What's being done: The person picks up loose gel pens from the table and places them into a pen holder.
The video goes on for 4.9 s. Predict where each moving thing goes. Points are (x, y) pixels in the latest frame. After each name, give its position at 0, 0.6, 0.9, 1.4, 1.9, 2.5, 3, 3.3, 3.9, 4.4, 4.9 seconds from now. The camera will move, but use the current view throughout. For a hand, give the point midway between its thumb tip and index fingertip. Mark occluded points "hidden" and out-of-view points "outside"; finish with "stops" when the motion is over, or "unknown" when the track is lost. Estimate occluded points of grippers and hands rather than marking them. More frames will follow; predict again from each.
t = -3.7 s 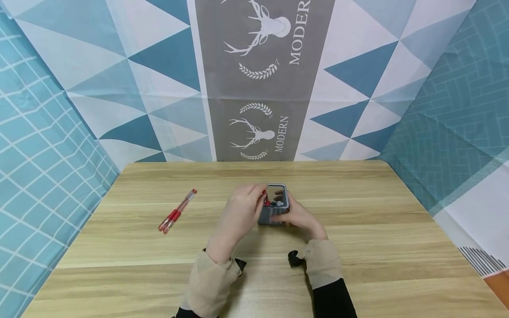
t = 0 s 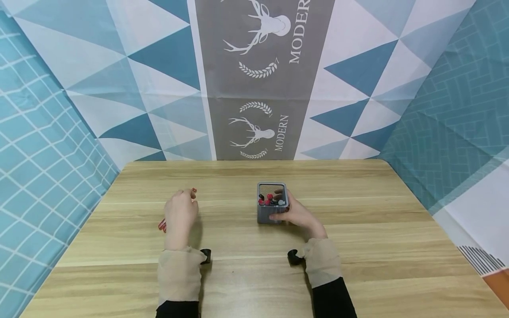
red gel pen: (165, 230) (165, 230) (165, 230) (183, 202) (179, 199) (186, 204) (193, 208) (191, 201) (187, 193) (189, 193) (203, 182)
red gel pen: (161, 224) (161, 224) (161, 224) (181, 200) (174, 198) (176, 202) stops
left hand: (186, 200) (172, 212) (170, 215) (171, 217) (176, 217) (176, 220) (178, 226) (180, 215) (172, 193) (177, 180) (186, 172)

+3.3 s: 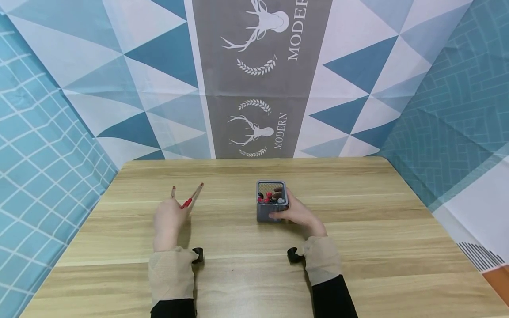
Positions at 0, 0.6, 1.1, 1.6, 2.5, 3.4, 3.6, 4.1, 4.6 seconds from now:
red gel pen: (190, 200) (186, 192) (188, 192) (202, 181) (251, 181) (273, 192) (274, 193) (278, 197) (278, 202)
left hand: (179, 214) (170, 192) (176, 179) (184, 171) (237, 175) (267, 187) (270, 191) (275, 198) (275, 203)

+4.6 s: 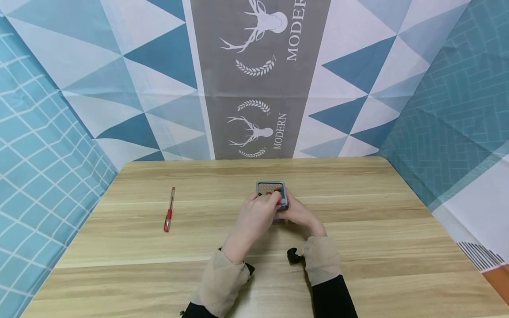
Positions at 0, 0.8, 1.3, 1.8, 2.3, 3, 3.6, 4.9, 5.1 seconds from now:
left hand: (275, 204) (270, 202) (271, 199) (255, 187) (220, 178) (191, 186) (168, 205) (160, 229) (161, 228)

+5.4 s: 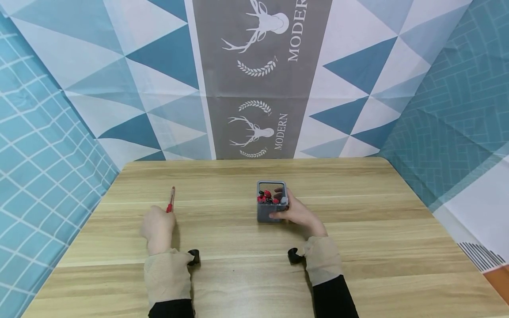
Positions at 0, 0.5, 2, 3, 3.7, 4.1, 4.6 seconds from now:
red gel pen: (170, 206) (165, 197) (227, 178) (269, 191) (272, 193) stops
left hand: (160, 220) (151, 199) (214, 177) (261, 190) (268, 193) stops

